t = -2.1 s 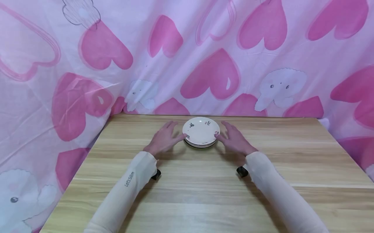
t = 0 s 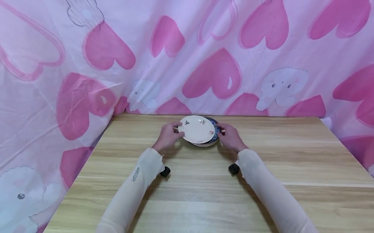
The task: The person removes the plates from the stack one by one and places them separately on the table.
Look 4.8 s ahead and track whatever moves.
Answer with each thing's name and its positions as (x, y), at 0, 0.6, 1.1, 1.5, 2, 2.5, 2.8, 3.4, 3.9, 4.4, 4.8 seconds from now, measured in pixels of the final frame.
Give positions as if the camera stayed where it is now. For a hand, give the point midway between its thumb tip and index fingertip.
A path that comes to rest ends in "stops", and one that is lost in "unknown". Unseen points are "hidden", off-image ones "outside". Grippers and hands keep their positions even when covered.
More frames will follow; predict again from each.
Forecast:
small cream floral plate: (196, 129) (182, 129) (170, 131) (165, 135) stops
left hand: (184, 129) (168, 131) (155, 133) (150, 135) (151, 135) (152, 131) (153, 129) (152, 126) (163, 123) (179, 127) (185, 130)

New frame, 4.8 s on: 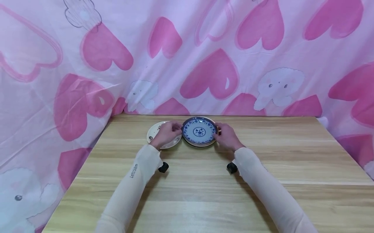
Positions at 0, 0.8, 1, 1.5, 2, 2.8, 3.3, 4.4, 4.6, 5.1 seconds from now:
blue patterned plate: (199, 131) (197, 131) (195, 132) (191, 135) (186, 140) (178, 151) (170, 161) (160, 171) stops
left hand: (183, 130) (184, 131) (182, 131) (176, 135) (170, 139) (163, 149) (154, 154) (148, 161) (148, 160) (144, 152)

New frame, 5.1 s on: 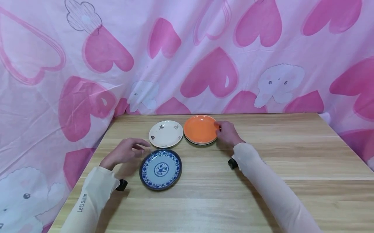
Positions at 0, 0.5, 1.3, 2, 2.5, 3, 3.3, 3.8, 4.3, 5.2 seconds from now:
orange plate: (201, 129) (201, 129) (201, 129) (201, 129) (201, 129) (203, 129) (206, 129) (208, 129) (211, 133) (211, 157)
left hand: (146, 150) (159, 134) (183, 131) (185, 133) (185, 133) (187, 134) (187, 135) (188, 137) (188, 135) (187, 134)
right hand: (216, 127) (216, 127) (216, 127) (216, 128) (216, 128) (219, 126) (220, 126) (223, 129) (225, 132) (224, 152)

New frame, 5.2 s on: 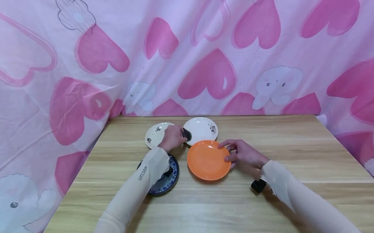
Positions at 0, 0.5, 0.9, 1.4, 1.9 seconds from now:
orange plate: (209, 160) (209, 170) (205, 171) stops
right hand: (223, 155) (221, 164) (218, 166) (218, 166) (221, 158)

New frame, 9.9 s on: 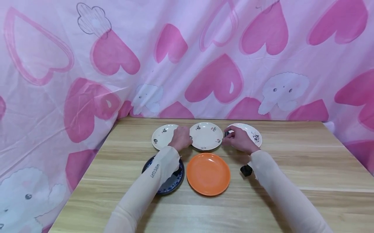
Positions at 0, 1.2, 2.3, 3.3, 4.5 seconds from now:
cream floral plate: (206, 136) (210, 136) (223, 138) (246, 154) (256, 171)
right hand: (224, 137) (223, 137) (236, 139) (260, 154) (270, 167)

